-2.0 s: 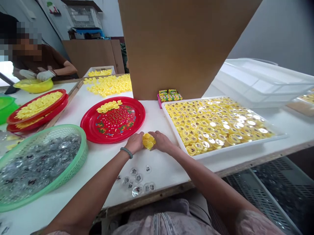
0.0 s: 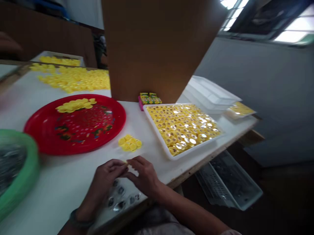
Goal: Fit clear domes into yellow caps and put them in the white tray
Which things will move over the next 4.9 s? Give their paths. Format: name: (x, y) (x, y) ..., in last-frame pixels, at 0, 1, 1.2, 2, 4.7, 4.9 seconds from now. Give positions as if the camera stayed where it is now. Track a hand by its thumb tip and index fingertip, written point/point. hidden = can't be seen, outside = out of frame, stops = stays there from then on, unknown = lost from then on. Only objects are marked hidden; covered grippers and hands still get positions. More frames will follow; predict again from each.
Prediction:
clear printed dome: (130, 168) (132, 162) (136, 163) (134, 163) hidden hidden
left hand: (126, 165)/(124, 164) (126, 167)/(122, 160) (129, 165)/(128, 160) (125, 167)/(130, 158) (139, 151)/(132, 149) (130, 155)/(124, 154)
right hand: (124, 175)/(125, 163) (133, 166)/(130, 160) (138, 166)/(134, 160) (136, 167)/(131, 161) unknown

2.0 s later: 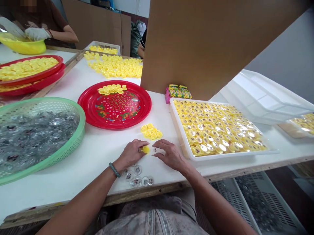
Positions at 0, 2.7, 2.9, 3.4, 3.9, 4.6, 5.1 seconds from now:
yellow cap: hidden hidden hidden (147, 137) (140, 145) (146, 148) (147, 147)
left hand: (146, 151)/(151, 145) (161, 141)/(154, 137) (151, 142)/(146, 140) (146, 138)/(150, 135) (140, 148)/(141, 144) (146, 151)/(144, 146) (153, 153)/(154, 154)

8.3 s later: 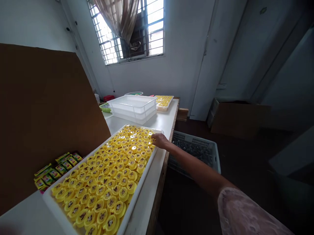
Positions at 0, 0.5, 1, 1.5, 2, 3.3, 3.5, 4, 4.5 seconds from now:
right hand: (153, 143)/(151, 139) (150, 143)/(147, 138) (124, 184)/(117, 182) outside outside outside unknown

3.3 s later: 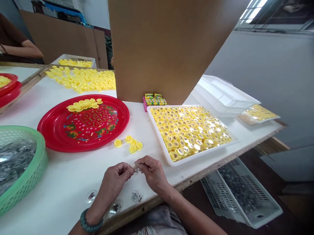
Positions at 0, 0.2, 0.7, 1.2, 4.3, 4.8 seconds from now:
yellow cap: (118, 142) (118, 142) (123, 142) (122, 163) (220, 134) (219, 135)
left hand: (134, 168)/(131, 175) (131, 166)/(130, 172) (119, 148)/(124, 141) (117, 162)/(121, 154) unknown
right hand: (138, 165)/(134, 166) (134, 173)/(131, 164) (133, 169)/(133, 162) (130, 174)/(129, 165) (223, 138)/(222, 133) (225, 140)/(222, 134)

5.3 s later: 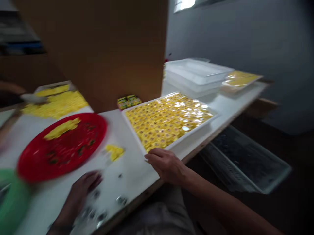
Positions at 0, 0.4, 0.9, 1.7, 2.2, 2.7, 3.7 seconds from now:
yellow cap: hidden (112, 157) (112, 157) (112, 157) (112, 158) (113, 175) (115, 176)
clear printed dome: (120, 176) (111, 177) (101, 180) (104, 171) (117, 170) (108, 175) (106, 176)
left hand: (99, 173)/(97, 172) (96, 172)/(97, 173) (108, 175)/(112, 172) (111, 167)/(112, 169) (113, 159)/(111, 158) (112, 177)/(115, 171) (113, 172)/(115, 171)
right hand: (151, 161)/(145, 160) (119, 184)/(116, 184) (112, 174)/(111, 176) (114, 172)/(113, 164) (124, 172)/(121, 166) (119, 176)/(112, 170) (120, 181)/(113, 176)

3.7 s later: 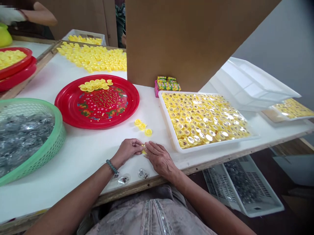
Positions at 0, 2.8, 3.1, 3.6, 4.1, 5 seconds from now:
left hand: (146, 147)/(144, 146) (144, 142)/(138, 142) (137, 142)/(134, 143) (134, 146)/(133, 147) stops
right hand: (148, 157)/(142, 150) (241, 143)/(238, 133) (155, 174)/(149, 169) (138, 176)/(134, 176) (141, 177)/(136, 173) (138, 174)/(139, 171)

